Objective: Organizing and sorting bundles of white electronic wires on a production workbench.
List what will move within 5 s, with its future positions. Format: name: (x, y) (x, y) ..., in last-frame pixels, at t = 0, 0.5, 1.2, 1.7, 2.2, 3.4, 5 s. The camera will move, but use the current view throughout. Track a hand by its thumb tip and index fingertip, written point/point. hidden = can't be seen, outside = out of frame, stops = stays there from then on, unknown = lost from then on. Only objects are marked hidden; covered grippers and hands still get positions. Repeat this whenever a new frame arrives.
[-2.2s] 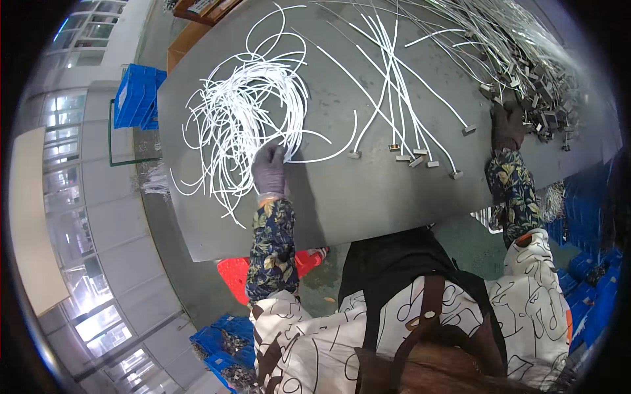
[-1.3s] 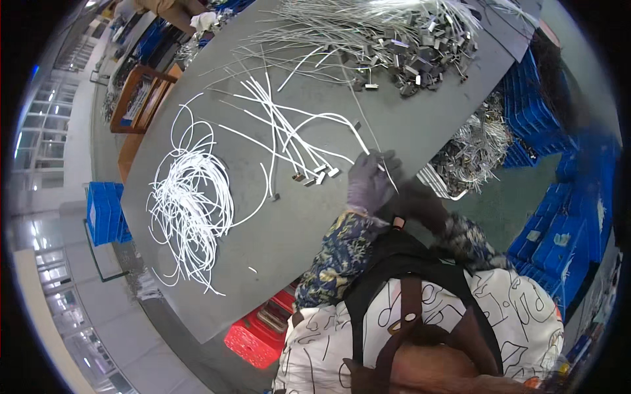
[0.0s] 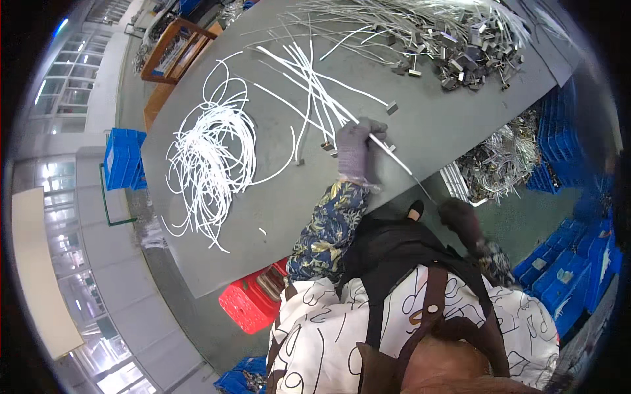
white sleeve tube: (340, 110) (328, 99) (341, 80) hidden hidden hidden hidden
thin wire with metal terminal: (380, 146) (332, 103) (341, 80) hidden hidden hidden hidden
white sleeve tube: (283, 168) (285, 162) (229, 143) (281, 113) (366, 95) (362, 116) hidden
thin wire with metal terminal: hidden hidden hidden (403, 53) (423, 157) (408, 172) hidden
left hand: (378, 125)/(388, 130) (282, 143)/(283, 142) (209, 144)/(213, 146) (337, 126)/(336, 126) (416, 122)/(419, 123) (384, 128)/(378, 122) (370, 110)/(373, 114)
right hand: (445, 211)/(445, 215) (377, 139)/(375, 146) (371, 137)/(378, 130) (420, 109)/(424, 104) (460, 233)/(461, 232) (460, 238)/(459, 243) (432, 211)/(430, 203)

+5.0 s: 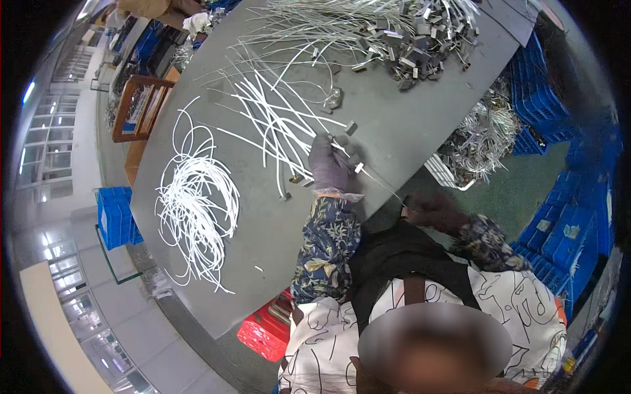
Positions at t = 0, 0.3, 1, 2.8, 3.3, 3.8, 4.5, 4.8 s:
white sleeve tube: (291, 113) (293, 128) (242, 138) hidden hidden hidden hidden hidden
thin wire with metal terminal: (340, 149) (394, 172) (382, 175) hidden hidden hidden hidden hidden
white sleeve tube: hidden hidden hidden (216, 152) (239, 160) (306, 99) (301, 123) (288, 144)
thin wire with metal terminal: hidden hidden hidden hidden (309, 97) (373, 181) (357, 218) (376, 226)
left hand: (329, 134)/(333, 139) (333, 130)/(327, 121) (287, 113)/(291, 114) (231, 168)/(226, 173) (281, 171)/(286, 166) (322, 133)/(330, 131) (321, 143)/(327, 146) (311, 157)/(315, 159)
right hand: (414, 218)/(409, 210) (460, 238)/(462, 235) (465, 237)/(467, 239) (340, 157)/(345, 137) (356, 98)/(352, 88) (439, 237)/(439, 235) (466, 256)/(466, 256) (471, 254)/(471, 252)

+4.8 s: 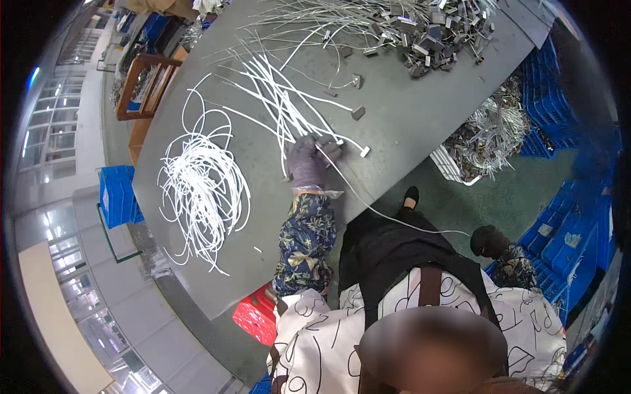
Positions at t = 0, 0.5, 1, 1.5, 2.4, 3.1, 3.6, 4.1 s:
white sleeve tube: (296, 123) (321, 112) (334, 134) (337, 126) hidden hidden hidden hidden
thin wire with metal terminal: (380, 213) (379, 190) (364, 153) (352, 133) hidden hidden hidden hidden
white sleeve tube: hidden hidden hidden hidden (257, 110) (257, 84) (347, 133) hidden
thin wire with metal terminal: hidden hidden hidden hidden (306, 73) (386, 158) (380, 162) hidden
left hand: (319, 138)/(323, 140) (355, 159)/(358, 150) (379, 150)/(384, 145) (345, 128)/(344, 129) (313, 124)/(316, 121) (287, 82)/(292, 82) (399, 166)/(397, 160) (263, 133)/(259, 132)
right hand: (472, 252)/(473, 249) (455, 247)/(455, 243) (424, 210)/(424, 205) (391, 186)/(380, 166) (374, 115)/(367, 102) (458, 236)/(464, 241) (447, 223)/(453, 223) (378, 124)/(381, 111)

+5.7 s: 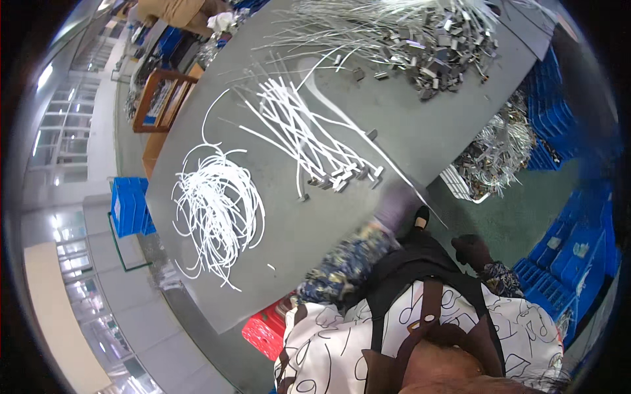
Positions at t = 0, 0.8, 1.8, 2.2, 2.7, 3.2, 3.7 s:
white sleeve tube: hidden (300, 86) (298, 80) (284, 82) (361, 148) hidden hidden
thin wire with metal terminal: hidden hidden (405, 166) (404, 160) (387, 173) hidden hidden
left hand: (410, 187)/(414, 184) (342, 123)/(333, 123) (335, 97)/(338, 97) (312, 81)/(315, 83) (391, 163)/(394, 161) (274, 143)/(270, 144) (276, 149)/(285, 143)
right hand: (455, 245)/(458, 254) (365, 148)/(367, 132) (467, 253)/(470, 256) (468, 255)/(471, 259) (459, 243)/(459, 243) (385, 114)/(389, 84) (411, 123)/(415, 114)

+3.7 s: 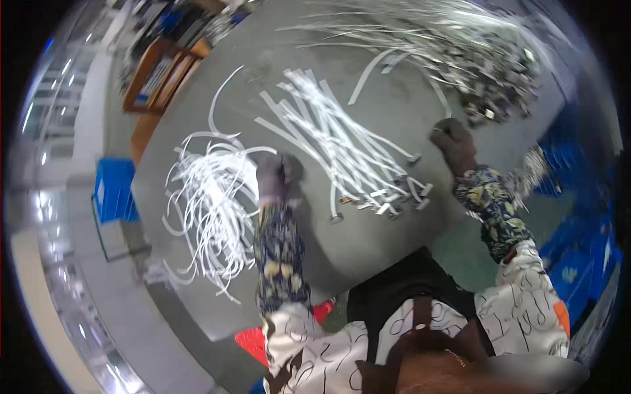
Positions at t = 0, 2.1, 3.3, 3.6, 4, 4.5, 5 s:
white sleeve tube: hidden hidden (273, 214) (289, 221) (369, 139) (333, 109) (405, 173)
thin wire with metal terminal: hidden hidden (419, 136) (414, 138) (426, 197) (443, 211) (425, 202)
left hand: (282, 159)/(292, 152) (334, 142)/(333, 151) (292, 261)/(284, 260) (332, 244)/(333, 239) (411, 166)/(414, 162) (353, 120)/(356, 118) (453, 227)/(454, 225)
right hand: (437, 136)/(440, 126) (448, 90)/(455, 87) (461, 221)/(466, 222) (462, 229)/(455, 219) (471, 261)/(464, 255) (486, 271)/(486, 272) (483, 267)/(481, 268)

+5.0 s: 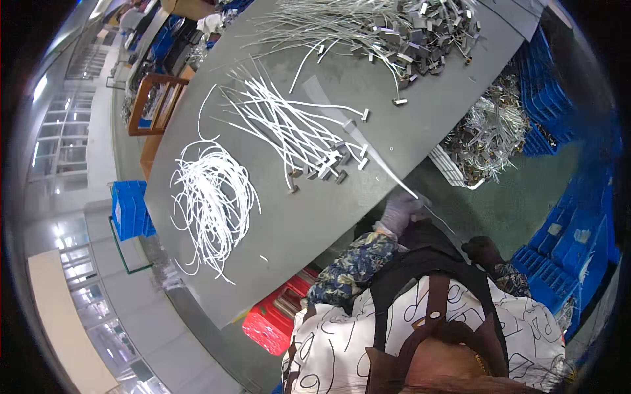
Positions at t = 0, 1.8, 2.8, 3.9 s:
white sleeve tube: hidden (347, 84) (387, 146) hidden
thin wire with metal terminal: hidden (397, 156) (407, 168) hidden
left hand: (420, 201)/(423, 199) (383, 136)/(384, 132) (431, 201)/(435, 203) (292, 190)/(294, 187)
right hand: (468, 250)/(467, 252) (441, 233)/(439, 224) (463, 238)/(464, 243) (427, 129)/(424, 120)

